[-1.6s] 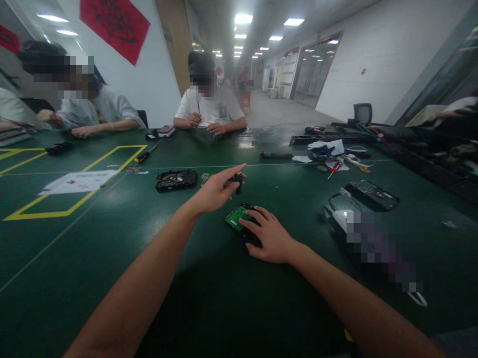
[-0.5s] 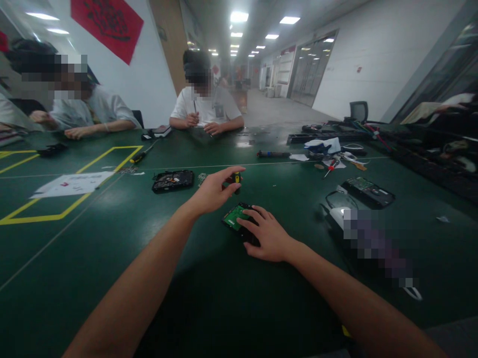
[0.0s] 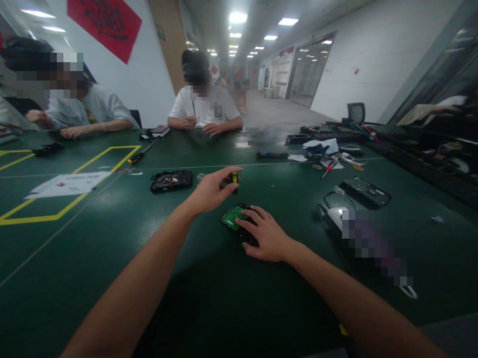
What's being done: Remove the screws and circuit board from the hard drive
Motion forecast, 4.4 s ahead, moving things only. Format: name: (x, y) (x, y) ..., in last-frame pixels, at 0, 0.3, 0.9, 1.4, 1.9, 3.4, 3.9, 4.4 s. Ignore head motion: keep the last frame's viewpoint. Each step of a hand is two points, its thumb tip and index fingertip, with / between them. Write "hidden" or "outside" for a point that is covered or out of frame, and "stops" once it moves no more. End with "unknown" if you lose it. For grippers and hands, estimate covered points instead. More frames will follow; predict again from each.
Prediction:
right hand: (245, 247)/(236, 220) (245, 246)/(237, 220) (245, 246)/(237, 221) (245, 246)/(237, 221) (245, 244)/(237, 220) (254, 238)/(243, 217) stops

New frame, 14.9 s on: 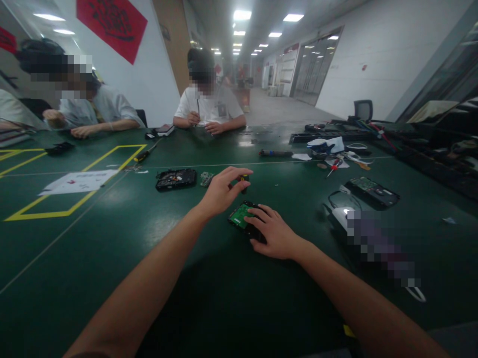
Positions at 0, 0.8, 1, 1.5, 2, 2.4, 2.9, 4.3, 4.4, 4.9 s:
left hand: (247, 183)/(252, 173) (245, 183)/(248, 171) (245, 182)/(248, 171) (244, 182)/(248, 171) (245, 186)/(251, 170) (247, 187)/(251, 171) (246, 187)/(252, 168) stops

